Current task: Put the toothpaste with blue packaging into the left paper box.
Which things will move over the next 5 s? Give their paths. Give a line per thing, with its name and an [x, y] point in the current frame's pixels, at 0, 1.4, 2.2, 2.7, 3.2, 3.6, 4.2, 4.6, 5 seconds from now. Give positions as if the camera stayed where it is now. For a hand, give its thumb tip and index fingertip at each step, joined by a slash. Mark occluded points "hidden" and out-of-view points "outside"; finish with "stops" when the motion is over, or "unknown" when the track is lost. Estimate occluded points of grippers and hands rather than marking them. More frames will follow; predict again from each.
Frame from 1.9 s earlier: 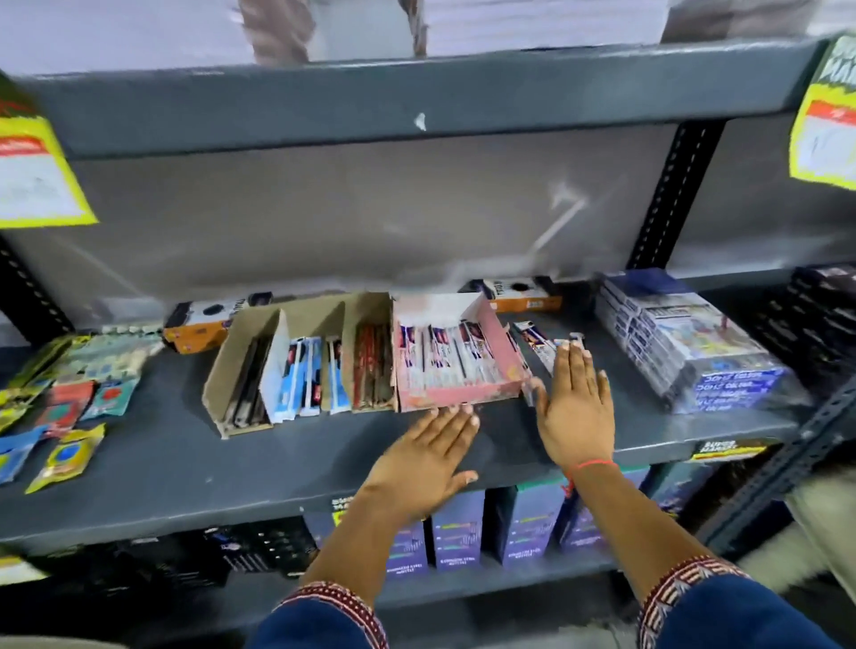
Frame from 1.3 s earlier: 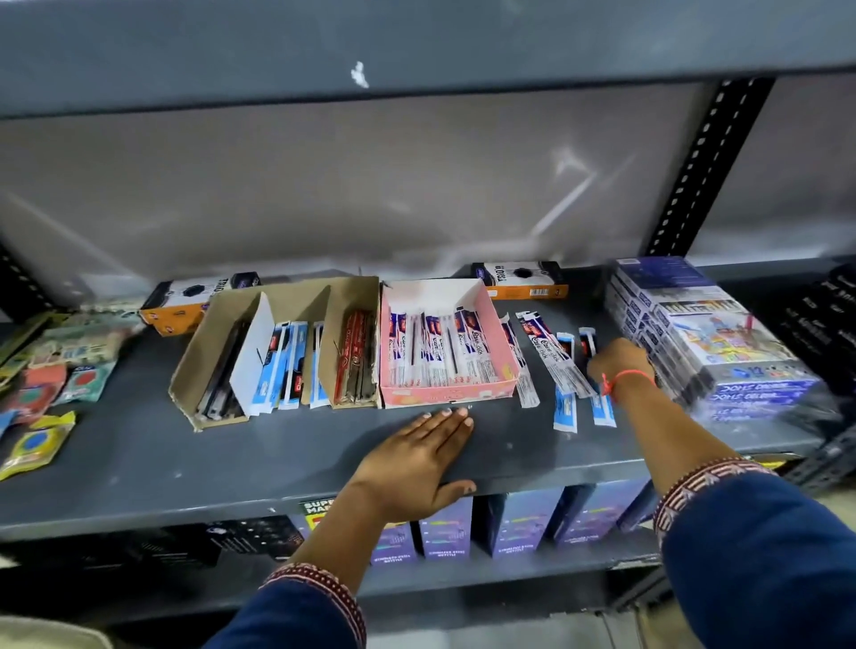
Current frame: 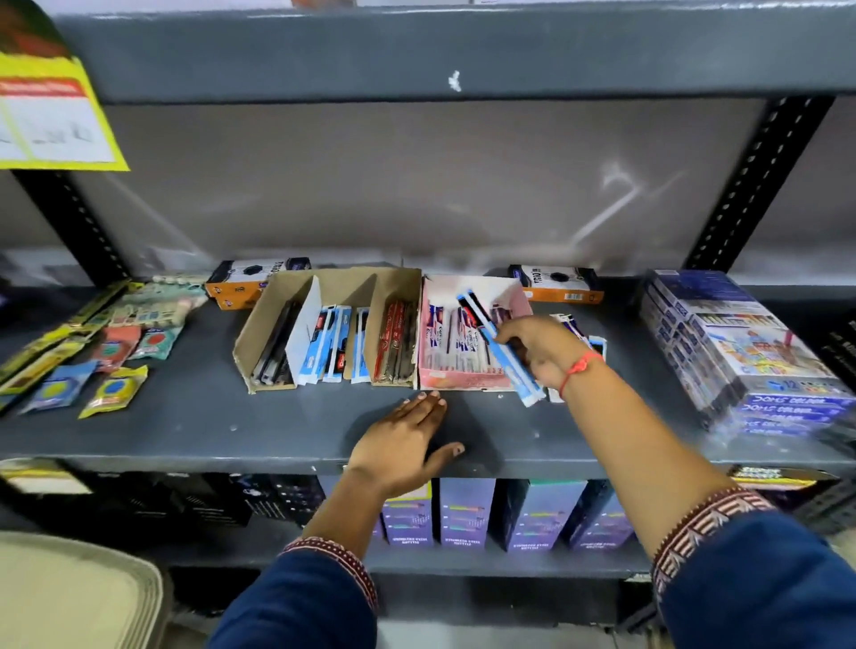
blue toothpaste packet: [500, 348] [341, 338] [353, 351] [353, 343] stops
blue toothpaste packet: [597, 349] [597, 349] [597, 349] [597, 349] [597, 349] [597, 349] [597, 349] [558, 376] [583, 382]
left hand: [459, 437]/[446, 389] [349, 422]/[334, 408] [339, 420]/[330, 404] [337, 418]/[336, 401] [437, 441]/[434, 439] [504, 433]/[501, 396] [511, 432]/[511, 391] stops
right hand: [496, 342]/[497, 341] [349, 316]/[334, 309] [349, 317]/[344, 329] [387, 281]/[386, 266] [512, 295]/[516, 295] [579, 343]/[582, 341] [596, 378]/[600, 371] [581, 367]/[580, 371] [592, 368]/[597, 366]

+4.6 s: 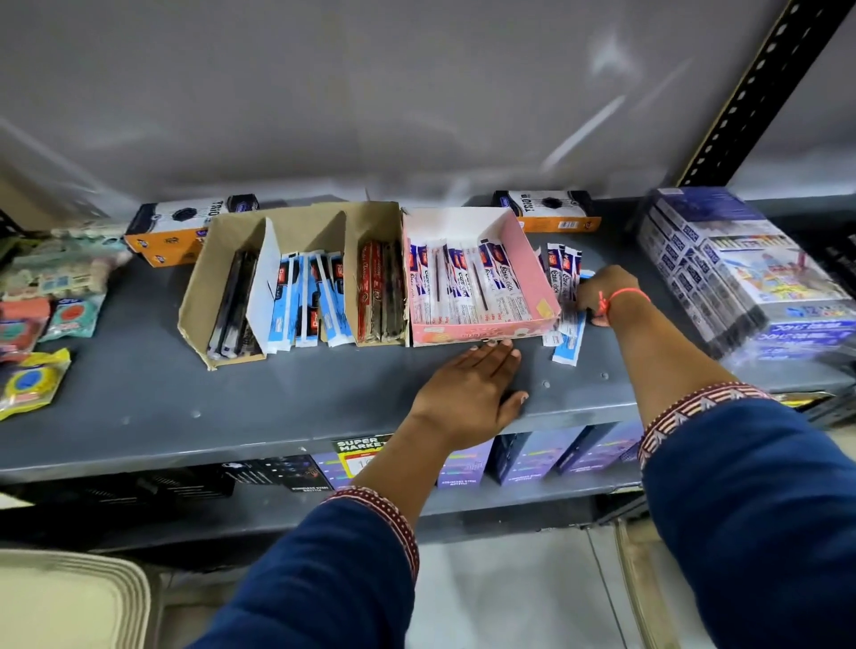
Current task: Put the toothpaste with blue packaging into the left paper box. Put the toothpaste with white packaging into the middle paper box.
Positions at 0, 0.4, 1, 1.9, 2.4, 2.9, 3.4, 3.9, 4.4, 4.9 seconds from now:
blue toothpaste packet: [574, 321] [599, 325] [599, 318] [376, 302] [265, 295] [290, 291] [297, 298] stops
left hand: [526, 388]/[515, 343] [522, 389]/[515, 343] [521, 385]/[515, 340] [403, 402]/[397, 356] [295, 398]/[281, 351] [292, 408]/[286, 387] [285, 405]/[280, 376] [397, 415]/[375, 359] [492, 415]/[482, 347] [496, 412]/[486, 345]
right hand: [587, 305]/[584, 308] [599, 305]/[601, 301] [599, 325]/[614, 312] [402, 296]/[405, 279] [292, 280]/[273, 273] [310, 275]/[318, 278] [305, 253]/[313, 253] [483, 231]/[475, 227] [563, 295]/[582, 295] [566, 297]/[576, 302]

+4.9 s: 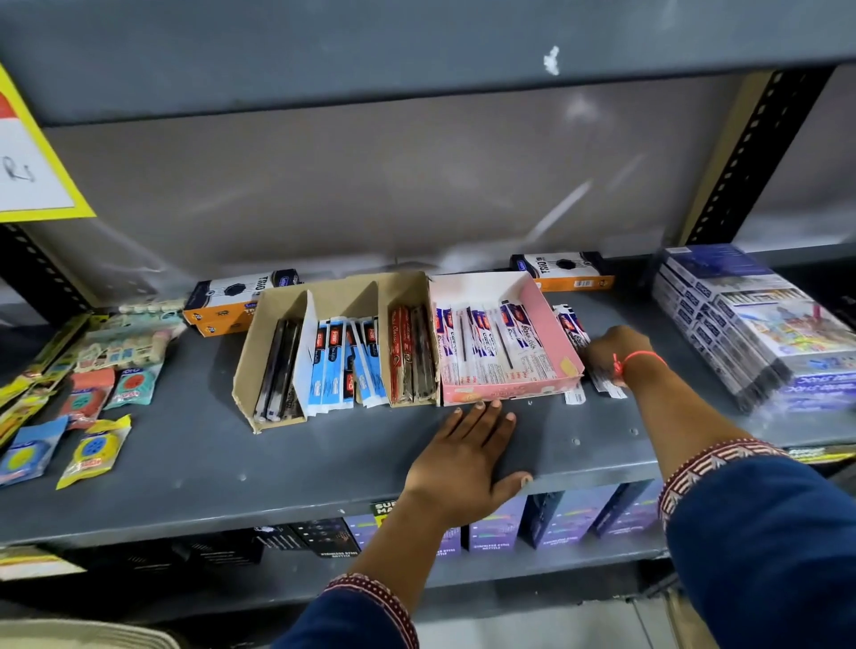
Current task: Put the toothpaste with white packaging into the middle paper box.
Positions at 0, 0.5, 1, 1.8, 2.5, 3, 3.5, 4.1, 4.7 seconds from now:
white toothpaste packet: [593, 351] [602, 344] [542, 288] [472, 331] [487, 343] stops
white toothpaste packet: [578, 345] [578, 345] [578, 345] [578, 345] [583, 345] [586, 344] [600, 351] [608, 298] [543, 291]
left hand: [530, 472]/[515, 403] [530, 473]/[513, 405] [533, 475]/[514, 402] [522, 451]/[499, 443] [531, 474]/[509, 403] stops
right hand: [589, 354]/[599, 358] [593, 356]/[601, 358] [541, 322]/[545, 309] [490, 346]/[488, 340] [564, 303]/[557, 311] [588, 358]/[593, 361] [604, 359]/[607, 355] [593, 323]/[598, 315] [542, 332]/[539, 321]

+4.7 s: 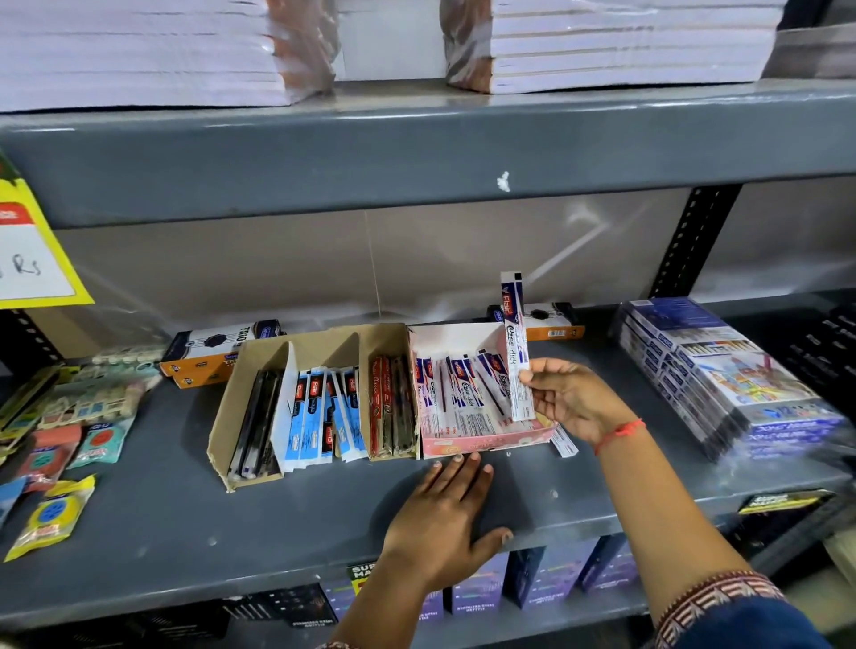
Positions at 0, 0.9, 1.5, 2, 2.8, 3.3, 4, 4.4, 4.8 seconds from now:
white toothpaste packet: [516, 347] [511, 375] [508, 384] [508, 384] hidden hidden hidden hidden hidden
white toothpaste packet: [562, 440] [562, 440] [560, 439] [563, 413] [526, 403] [485, 388] [452, 382] stops
left hand: [512, 530]/[493, 453] [508, 519]/[483, 477] [513, 532]/[494, 453] [496, 528]/[476, 458] [494, 530]/[472, 459] [487, 544]/[466, 461] [450, 538]/[427, 454] stops
right hand: [517, 384]/[514, 374] [532, 373]/[522, 362] [558, 407]/[565, 409] [569, 436]/[573, 433] [522, 429]/[523, 430] [488, 412]/[490, 411] [441, 413]/[443, 408] [466, 408]/[459, 405] [460, 410]/[461, 400]

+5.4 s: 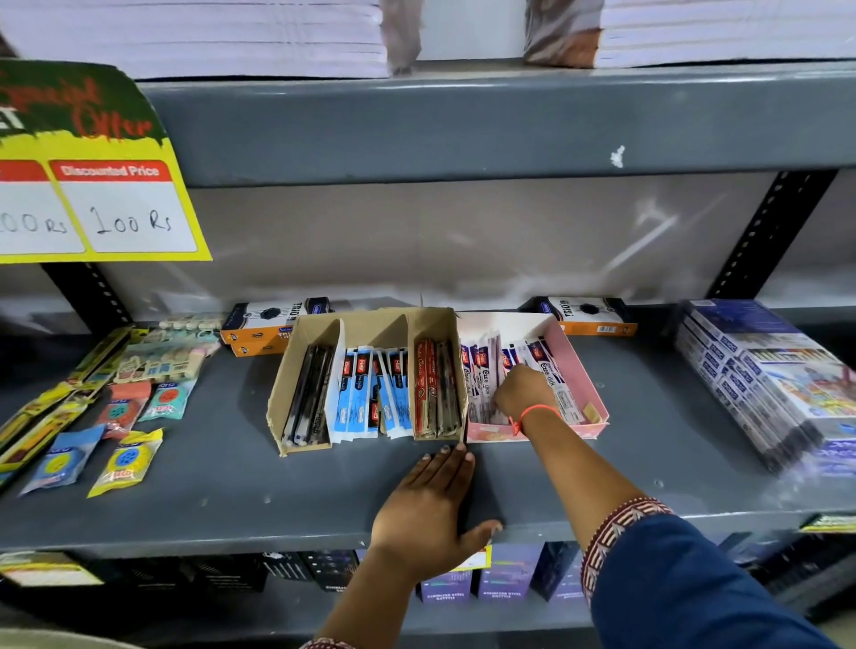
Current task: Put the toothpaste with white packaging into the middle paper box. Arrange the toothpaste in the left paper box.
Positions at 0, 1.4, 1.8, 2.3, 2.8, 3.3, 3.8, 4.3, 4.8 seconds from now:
left hand: [499, 519]/[472, 437] [499, 521]/[474, 437] [500, 523]/[474, 439] [427, 517]/[399, 442] [352, 501]/[333, 480] [351, 505]/[331, 456] [351, 511]/[330, 451] [353, 502]/[332, 470] [348, 493]/[327, 486]
right hand: [514, 392]/[511, 388] [553, 393]/[546, 383] [545, 383]/[536, 384] [451, 375]/[439, 361] [379, 418]/[373, 402] [380, 435]/[380, 423] [370, 441]/[392, 427] [398, 430]/[396, 402] [364, 440]/[373, 410]

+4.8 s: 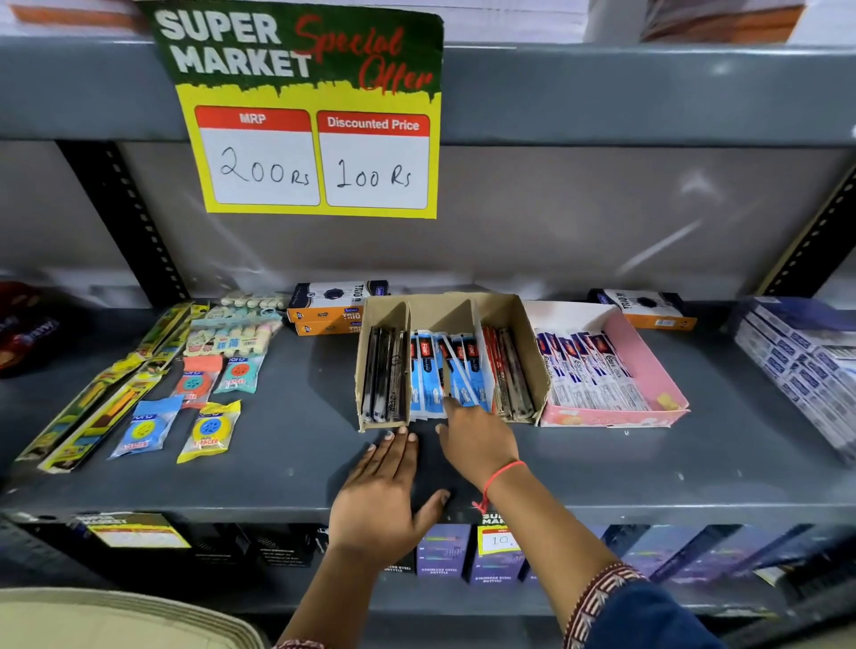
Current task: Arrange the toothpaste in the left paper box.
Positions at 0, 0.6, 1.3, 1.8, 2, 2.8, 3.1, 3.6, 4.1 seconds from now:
blue toothpaste packet: [459, 369] [459, 369] [457, 363] [462, 361] [462, 367] [449, 355] [440, 381] [435, 392] [440, 399]
right hand: [443, 420]/[446, 391] [430, 417]/[441, 395] [464, 464]/[463, 441] [471, 397]/[451, 393] [461, 394]/[462, 422] [452, 278]/[450, 286] [436, 308]/[433, 324] [445, 324]/[442, 336] [466, 356]/[462, 372]

